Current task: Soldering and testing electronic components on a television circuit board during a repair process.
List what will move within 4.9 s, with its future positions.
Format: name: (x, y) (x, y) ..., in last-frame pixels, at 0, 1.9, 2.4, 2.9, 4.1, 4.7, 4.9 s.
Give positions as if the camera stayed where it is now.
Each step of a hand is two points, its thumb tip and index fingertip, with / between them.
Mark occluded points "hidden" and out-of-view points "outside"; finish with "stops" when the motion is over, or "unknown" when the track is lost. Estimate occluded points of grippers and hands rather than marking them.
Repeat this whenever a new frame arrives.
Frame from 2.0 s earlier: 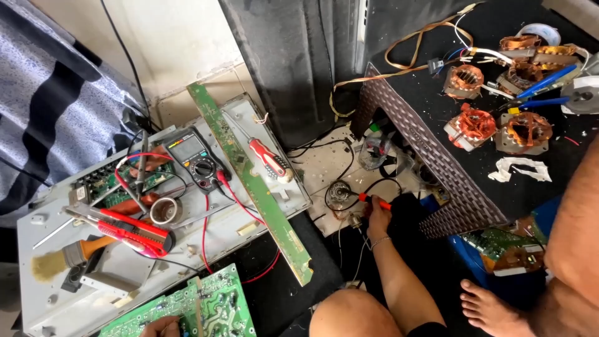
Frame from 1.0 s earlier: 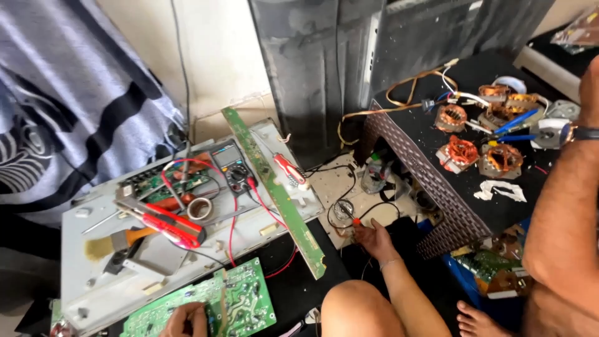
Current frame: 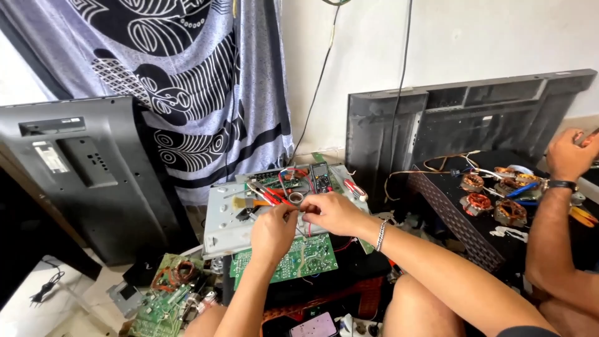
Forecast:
metal tweezers: hidden hidden hidden (328, 210) (322, 234) stops
left hand: (293, 215)/(295, 213) (279, 238)/(278, 237) unknown
right hand: (305, 220)/(302, 214) (314, 206)/(313, 206) (317, 209)/(320, 210) (328, 211)/(331, 209) (331, 233)/(333, 232) stops

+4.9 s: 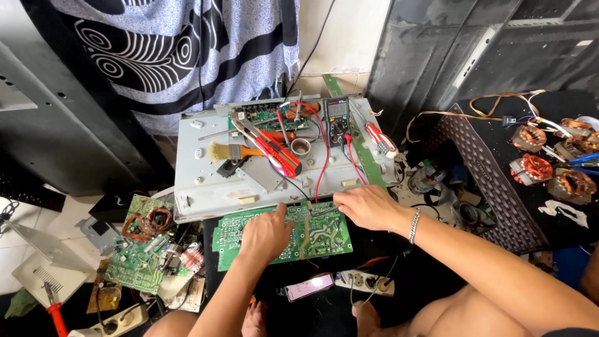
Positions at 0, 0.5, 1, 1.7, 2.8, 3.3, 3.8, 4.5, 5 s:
metal tweezers: (329, 210) (339, 198) (338, 198) (339, 196) (336, 195) (339, 176) (329, 172) (312, 167) (308, 178)
left hand: (292, 225)/(281, 218) (292, 225)/(281, 218) (291, 225)/(281, 218) (292, 225)/(282, 215) (289, 226)/(282, 213) (294, 200)/(289, 197) unknown
right hand: (342, 207)/(344, 207) (355, 195)/(359, 199) (356, 195)/(359, 200) (356, 198)/(355, 200) (338, 204)/(339, 199) (335, 185)/(339, 185) (326, 171)/(325, 172) (318, 173)/(313, 176) (316, 180)/(313, 183)

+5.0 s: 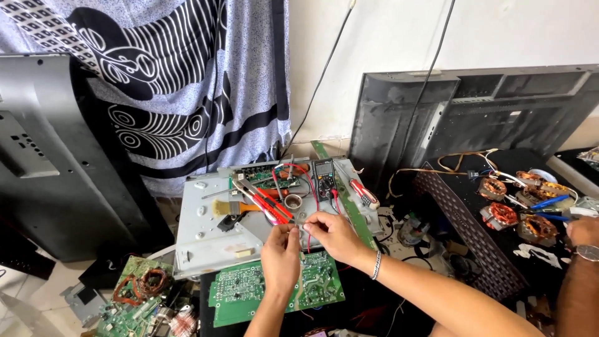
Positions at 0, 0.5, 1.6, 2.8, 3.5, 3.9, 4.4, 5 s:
metal tweezers: (301, 226) (307, 218) (311, 215) hidden (319, 205) (313, 212) (308, 228) (302, 226)
right hand: (307, 226)/(305, 230) (311, 224)/(308, 225) (317, 219)/(312, 223) (340, 187)/(340, 193) (325, 210)/(320, 216) (319, 214)/(312, 224) (311, 232)/(308, 229) (311, 231)/(308, 227)

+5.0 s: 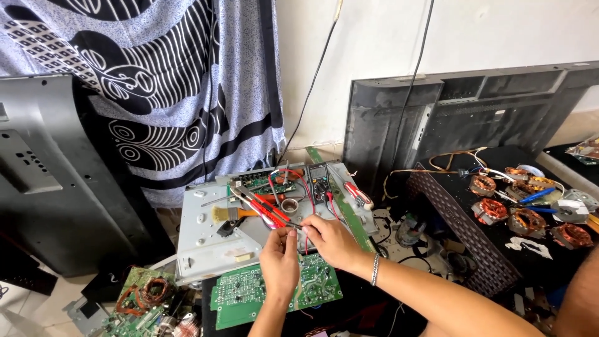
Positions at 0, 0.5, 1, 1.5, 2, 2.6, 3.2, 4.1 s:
metal tweezers: (298, 227) (302, 225) (312, 221) (316, 215) (336, 192) (331, 209) (333, 203) (296, 226)
left hand: (293, 234)/(296, 234) (292, 233)/(297, 232) (297, 236)/(298, 245) (302, 239)/(301, 246) (293, 234)/(295, 242) (298, 235)/(303, 243) (283, 230)/(275, 209) (281, 239)/(281, 235)
right hand: (306, 230)/(303, 227) (307, 225)/(305, 229) (312, 223)/(312, 226) (321, 218)/(321, 215) (342, 198)/(342, 198) (322, 215)/(322, 219) (328, 210)/(330, 216) (291, 236)/(284, 223)

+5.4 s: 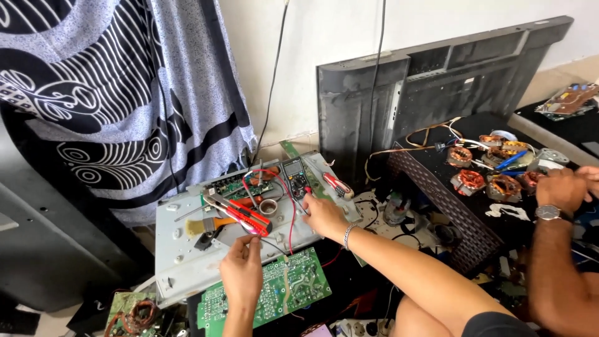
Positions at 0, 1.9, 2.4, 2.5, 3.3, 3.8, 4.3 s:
right hand: (307, 217)/(307, 209) (287, 230)/(289, 231) (288, 222)/(296, 224) (291, 219)/(298, 220) (323, 198)/(325, 199) (325, 199)/(325, 202) (282, 223)/(279, 224)

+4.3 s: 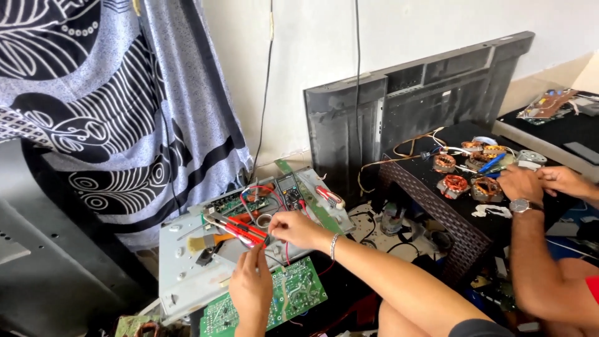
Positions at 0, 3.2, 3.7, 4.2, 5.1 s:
right hand: (274, 233)/(271, 235) (402, 193)/(405, 201) (406, 251)/(403, 261) (400, 281)/(393, 281) (405, 275)/(396, 278)

